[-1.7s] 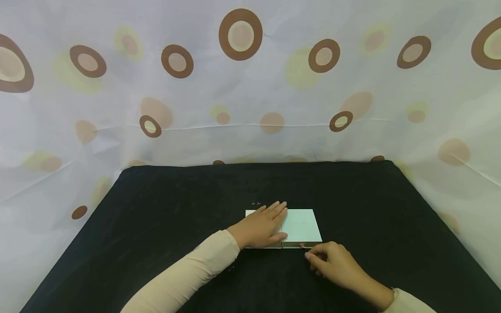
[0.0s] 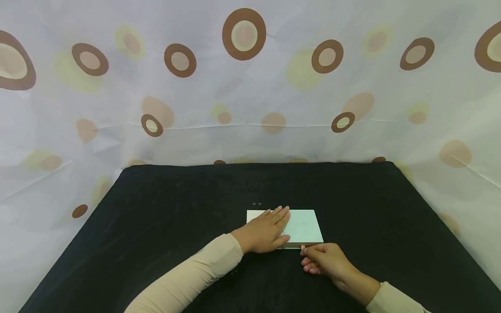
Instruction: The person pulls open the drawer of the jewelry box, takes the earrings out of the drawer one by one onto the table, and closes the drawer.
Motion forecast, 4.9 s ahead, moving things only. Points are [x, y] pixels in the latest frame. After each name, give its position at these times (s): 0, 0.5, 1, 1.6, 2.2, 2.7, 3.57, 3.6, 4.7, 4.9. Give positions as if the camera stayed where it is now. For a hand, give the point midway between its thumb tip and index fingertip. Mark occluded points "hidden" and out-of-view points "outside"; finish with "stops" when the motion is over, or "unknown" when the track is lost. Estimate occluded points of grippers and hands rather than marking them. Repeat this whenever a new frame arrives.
black-lined drawer of mint jewelry box: [302, 246] [303, 245] [305, 249] [306, 255] [307, 258] [307, 258] [300, 257] stops
right hand: [303, 248] [302, 247] [304, 257] [306, 274] [308, 281] [309, 281] [303, 266] [303, 264] [300, 250] [300, 249]

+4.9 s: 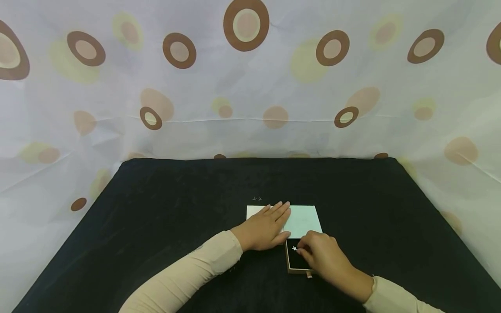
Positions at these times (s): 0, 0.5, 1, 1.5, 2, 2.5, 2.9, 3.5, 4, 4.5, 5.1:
small silver star earring: [294, 248] [294, 249] [294, 249] [294, 248] [295, 249] [296, 251] [304, 227] [298, 189] [295, 194] [289, 197] [286, 201]
right hand: [301, 246] [301, 247] [300, 247] [300, 246] [300, 247] [301, 247] [308, 225] [304, 191] [300, 192] [295, 195] [292, 198]

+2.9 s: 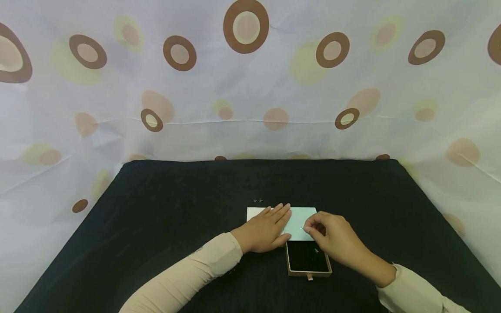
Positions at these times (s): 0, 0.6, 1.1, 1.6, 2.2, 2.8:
small silver star earring: [304, 229] [298, 191] [295, 195] [289, 199] [286, 203] [287, 202]
right hand: [308, 227] [304, 192] [300, 193] [295, 196] [293, 200] [293, 200]

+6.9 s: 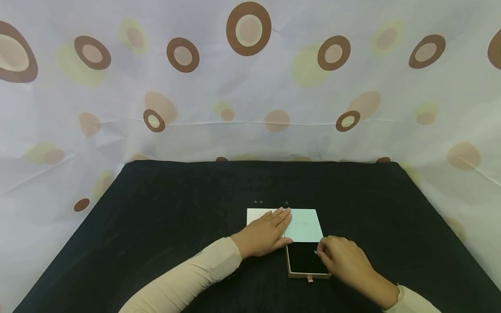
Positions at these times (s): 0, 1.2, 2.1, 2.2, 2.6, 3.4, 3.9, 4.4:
small silver star earring: [315, 252] [319, 230] [301, 192] [301, 191] [295, 191] [292, 203] stops
right hand: [321, 252] [322, 228] [308, 193] [307, 192] [301, 191] [297, 202] stops

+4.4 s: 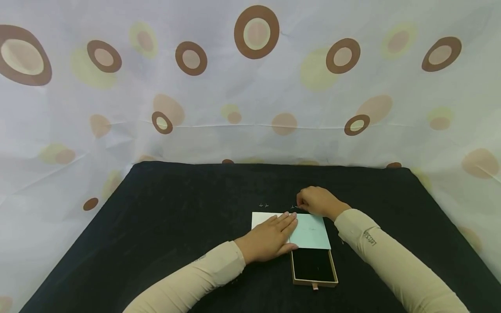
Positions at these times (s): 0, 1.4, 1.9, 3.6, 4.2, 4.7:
right hand: [304, 206] [312, 202] [337, 218] [314, 287] stops

